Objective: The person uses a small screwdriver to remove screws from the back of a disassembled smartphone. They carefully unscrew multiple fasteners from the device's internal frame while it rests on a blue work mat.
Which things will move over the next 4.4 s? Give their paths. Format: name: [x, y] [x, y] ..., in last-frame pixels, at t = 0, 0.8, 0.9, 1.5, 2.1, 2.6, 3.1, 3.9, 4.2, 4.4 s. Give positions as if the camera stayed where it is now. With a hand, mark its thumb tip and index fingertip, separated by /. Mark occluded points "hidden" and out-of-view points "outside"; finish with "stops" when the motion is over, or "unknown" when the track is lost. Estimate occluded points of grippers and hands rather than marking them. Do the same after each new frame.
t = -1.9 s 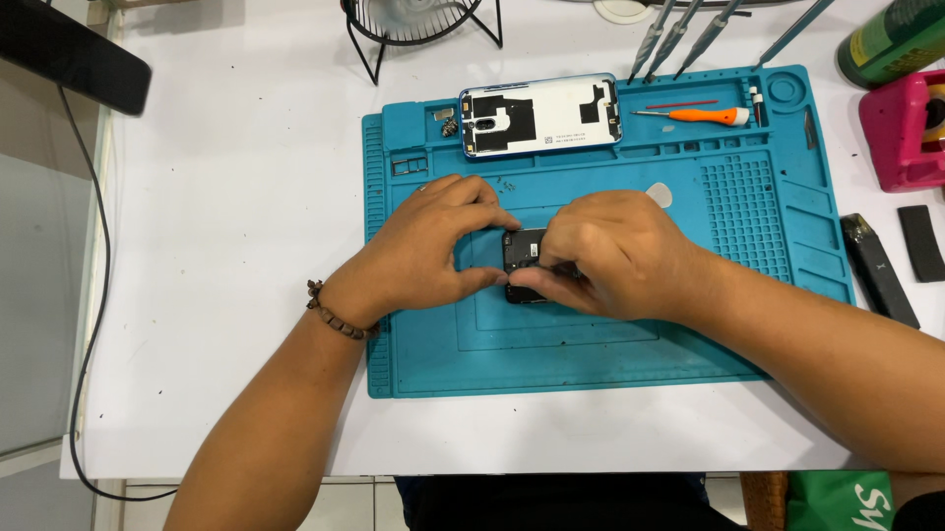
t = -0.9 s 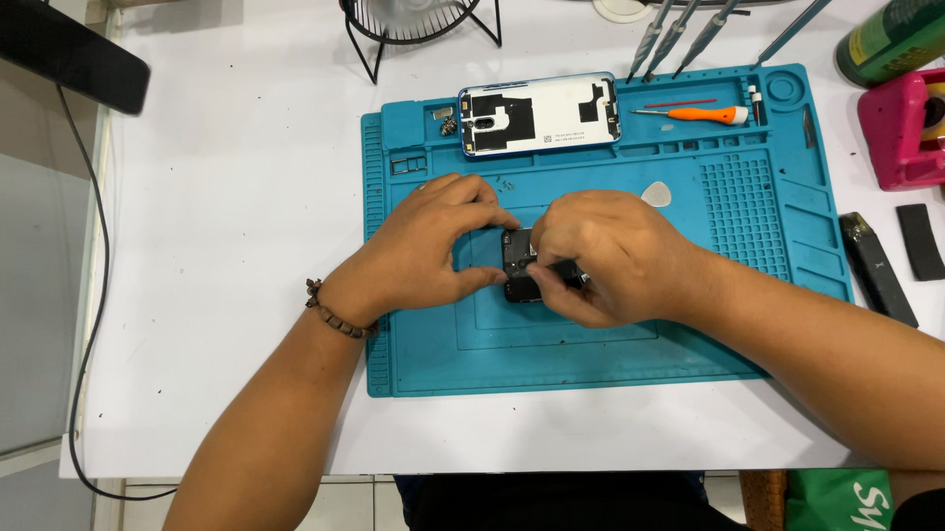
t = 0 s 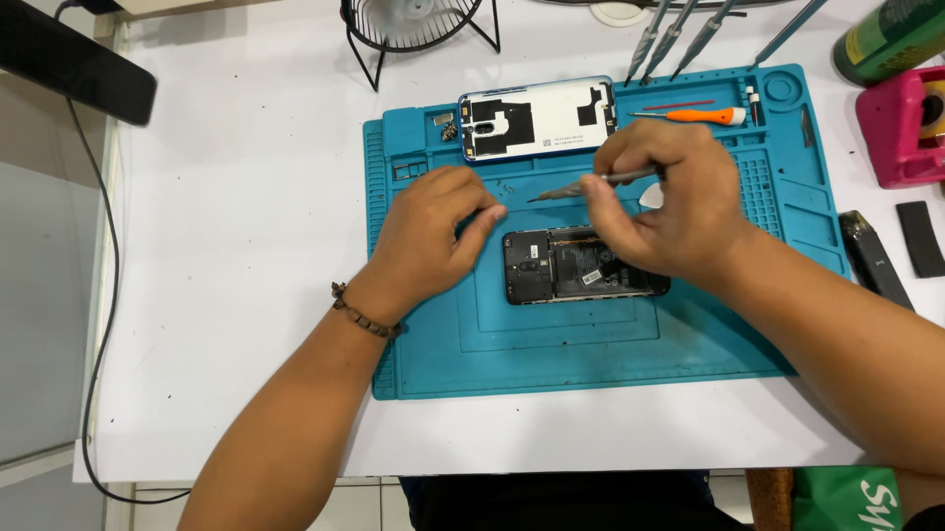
gray precision screwdriver: [594, 184] [684, 186] [678, 188] [667, 204] [623, 209] [629, 211] [617, 217] stops
opened black smartphone: [586, 265] [583, 268] [577, 269] [530, 286] stops
left hand: [502, 209]/[498, 218] [577, 333]/[587, 220] [564, 314]/[588, 223] [500, 323]/[526, 252] [551, 317]/[556, 238] [563, 314]/[565, 244] [563, 312]/[566, 249] stops
right hand: [586, 173]/[619, 166] [682, 180]/[721, 157] [673, 184]/[712, 161] [665, 190]/[692, 177] [610, 198]/[633, 179] [618, 193]/[644, 179] [590, 204]/[613, 189] [614, 233]/[628, 200] [606, 218]/[630, 203] [611, 228]/[625, 195]

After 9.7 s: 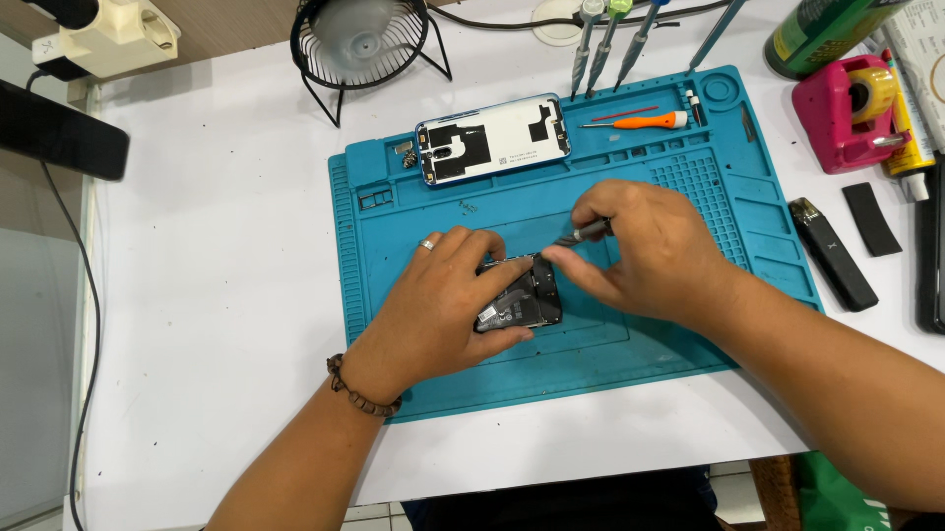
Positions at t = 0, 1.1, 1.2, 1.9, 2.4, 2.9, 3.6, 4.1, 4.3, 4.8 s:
gray precision screwdriver: [576, 236] [574, 239] [575, 237] [577, 233] [575, 230] [578, 221] [595, 220] [589, 223] [586, 231] [577, 233]
left hand: [520, 335]/[525, 268] [520, 334]/[528, 266] [521, 334]/[526, 266] [523, 331]/[525, 261] [513, 265]/[511, 267] [456, 209]/[456, 209] [531, 334]/[530, 260] [522, 336]/[525, 268] stops
right hand: [559, 240]/[576, 211] [565, 245]/[570, 221] [554, 238]/[572, 211] [570, 236]/[579, 211] [574, 229]/[598, 209] [574, 215]/[599, 200] [588, 212]/[603, 194] [586, 215]/[596, 201] [576, 219]/[585, 211] [567, 234]/[572, 212]

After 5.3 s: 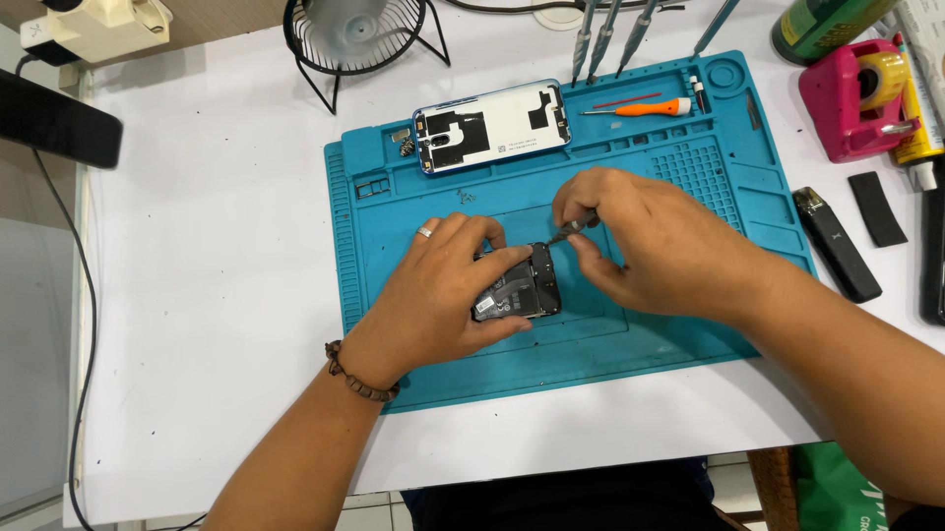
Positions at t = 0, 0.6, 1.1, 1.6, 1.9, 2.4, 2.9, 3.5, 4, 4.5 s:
right hand: [576, 238]/[570, 210] [577, 227]/[584, 201] [578, 216]/[601, 197] [572, 235]/[580, 204] [575, 214]/[595, 199] [570, 237]/[575, 209] [571, 221]/[582, 200] [564, 226]/[586, 202] [581, 230]/[572, 210] [572, 218]/[583, 198]

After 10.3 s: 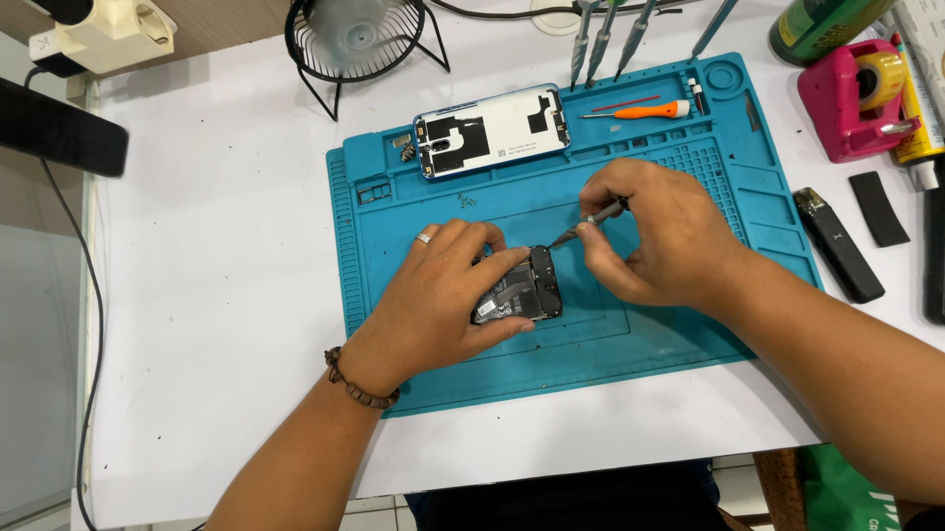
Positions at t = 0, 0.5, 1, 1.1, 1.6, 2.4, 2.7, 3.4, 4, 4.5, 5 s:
gray precision screwdriver: [589, 221] [588, 217] [592, 208] [587, 211] [591, 225] [586, 242] [581, 247] [580, 247] [580, 250] [581, 248] [586, 241]
left hand: [523, 323]/[524, 258] [519, 273]/[517, 231] [468, 216]/[473, 218] [460, 210]/[463, 210] [489, 239]/[489, 228] [521, 325]/[525, 262] [523, 326]/[528, 270] stops
right hand: [584, 219]/[583, 191] [587, 213]/[598, 183] [590, 203]/[609, 177] [584, 203]/[604, 180] [586, 216]/[589, 194] [569, 234]/[574, 224] [563, 239]/[572, 230] [557, 260]/[570, 231] [571, 252]/[565, 234] [570, 245]/[575, 236] [570, 238]/[590, 229]

